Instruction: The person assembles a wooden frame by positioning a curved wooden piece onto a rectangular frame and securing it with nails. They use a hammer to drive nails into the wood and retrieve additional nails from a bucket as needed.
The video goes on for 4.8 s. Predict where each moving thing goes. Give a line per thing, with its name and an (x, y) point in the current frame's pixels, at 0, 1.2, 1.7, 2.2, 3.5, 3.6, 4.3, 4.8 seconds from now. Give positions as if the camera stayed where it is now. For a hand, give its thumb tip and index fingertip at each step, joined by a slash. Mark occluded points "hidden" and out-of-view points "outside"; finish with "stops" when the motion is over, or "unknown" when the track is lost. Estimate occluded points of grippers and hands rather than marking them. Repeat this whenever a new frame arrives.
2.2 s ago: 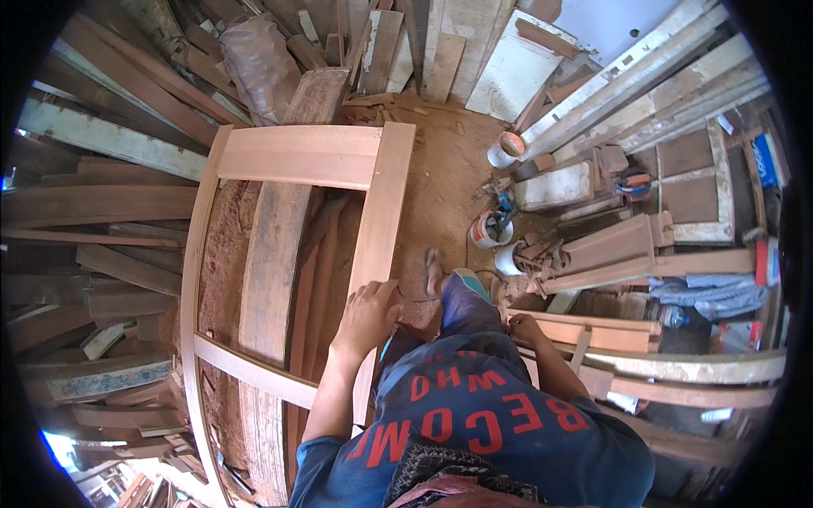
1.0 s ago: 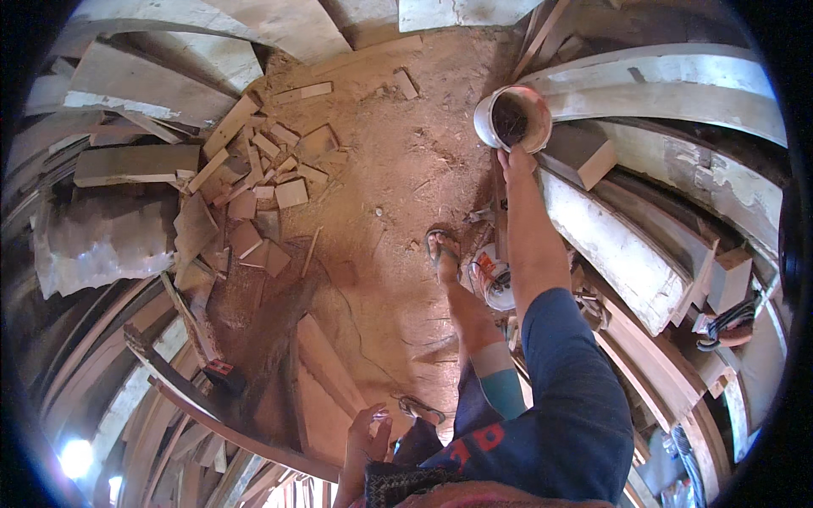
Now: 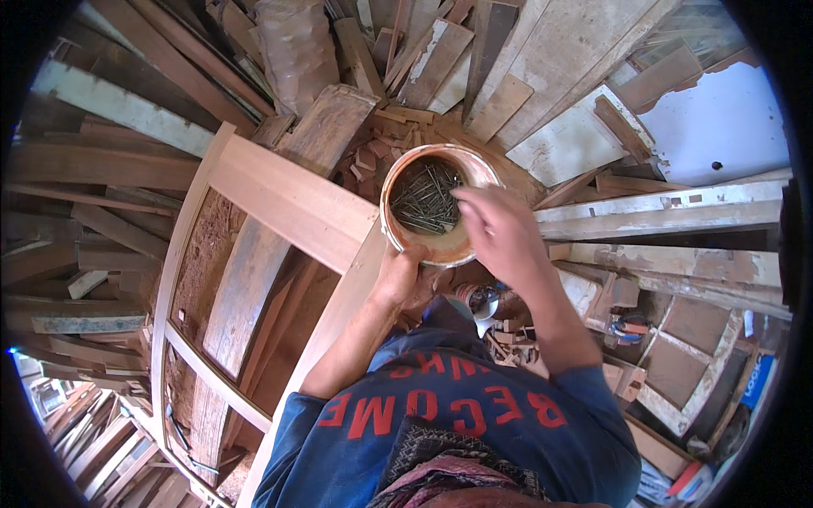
white plastic bucket of nails: (438, 204) (393, 233) (393, 237) (384, 250) (354, 249) (349, 252) (362, 263) (372, 263)
left hand: (425, 249)/(423, 223) (385, 277)/(391, 250) (384, 281)/(361, 243) (375, 291)/(349, 256) (351, 293)/(342, 256) (349, 297)/(342, 260) (364, 305)/(335, 268) (367, 302)/(333, 261)
right hand: (468, 210)/(463, 186) (407, 210)/(407, 205) (369, 200)/(371, 199) (365, 216)/(369, 215) (361, 263)/(362, 259) (367, 262)/(367, 257) (356, 225)/(360, 222) (362, 227)/(361, 219)

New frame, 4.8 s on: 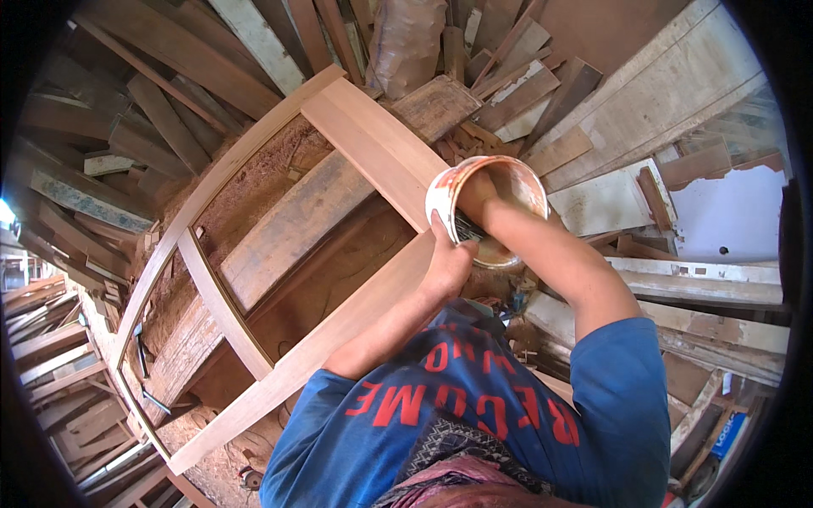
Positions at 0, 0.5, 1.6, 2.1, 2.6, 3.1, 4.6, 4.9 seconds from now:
white plastic bucket of nails: (486, 211) (503, 221) (476, 213) (481, 217) (483, 213) (522, 218) (560, 238) (558, 244)
left hand: (472, 243)/(441, 205) (490, 252)/(453, 219) (463, 248)/(447, 220) (459, 253)/(450, 231) (460, 248)/(444, 216) (491, 254)/(465, 219) (474, 296)/(467, 291) (443, 324)/(436, 323)
right hand: (453, 194)/(450, 188) (477, 207)/(474, 192) (476, 198)/(472, 201) (470, 214)/(463, 204) (441, 185)/(447, 185) (464, 200)/(462, 200) (540, 262)/(537, 262) (536, 262)/(534, 263)

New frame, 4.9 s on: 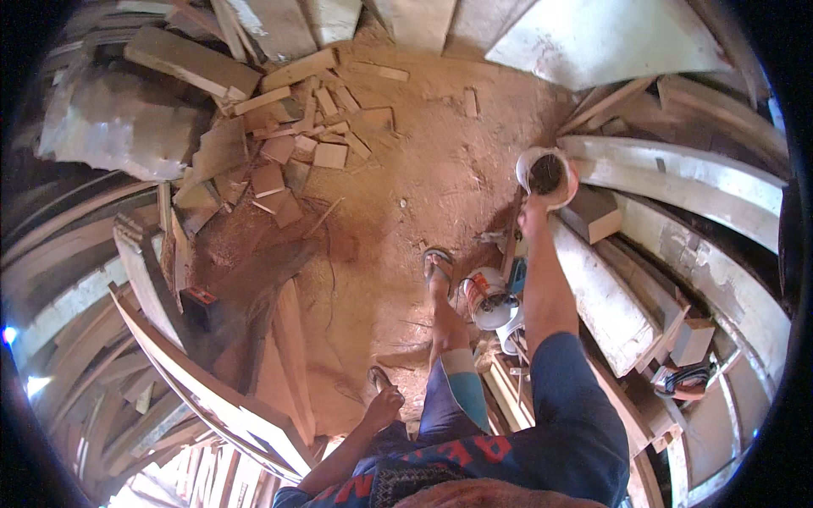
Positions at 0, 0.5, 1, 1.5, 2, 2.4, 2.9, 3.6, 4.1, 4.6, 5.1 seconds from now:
white plastic bucket of nails: (546, 177) (529, 230) hidden hidden hidden hidden hidden hidden hidden hidden hidden
small bunch of nails: hidden hidden (321, 479) outside outside outside outside outside (307, 506) (301, 494) (309, 481)
left hand: (403, 402)/(401, 391) (408, 419)/(407, 402) (322, 479)/(323, 466) outside/(323, 500) outside outside outside outside (309, 505)/(309, 504) (302, 495)/(302, 494) (308, 480)/(308, 480)
right hand: (529, 191)/(526, 194) (412, 390)/(400, 389) (321, 483)/(283, 471) outside outside outside outside outside (303, 506)/(301, 505) (300, 497)/(297, 495) (297, 487)/(296, 485)

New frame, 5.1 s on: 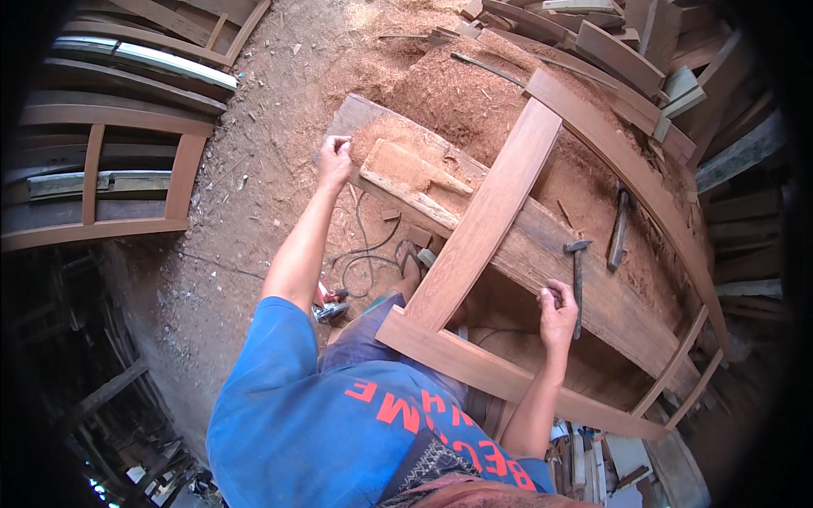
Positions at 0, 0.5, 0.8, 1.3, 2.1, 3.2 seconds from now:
hammer with slim dark handle: (577, 279) (572, 262) (570, 267) (589, 264) (588, 137) (577, 172)
small bunch of nails: (340, 144) (386, 77) (520, 86) (541, 101) (545, 102) hidden
left hand: (346, 143)/(347, 142) (392, 78)/(392, 71) (525, 87)/(521, 85) (547, 101)/(547, 92) (546, 103)/(545, 89) (517, 110)/(542, 70)
right hand: (545, 291)/(547, 283) (560, 281)/(569, 275) (568, 285)/(579, 279) (581, 277)/(582, 277) (585, 158)/(588, 151) (573, 191)/(578, 183)

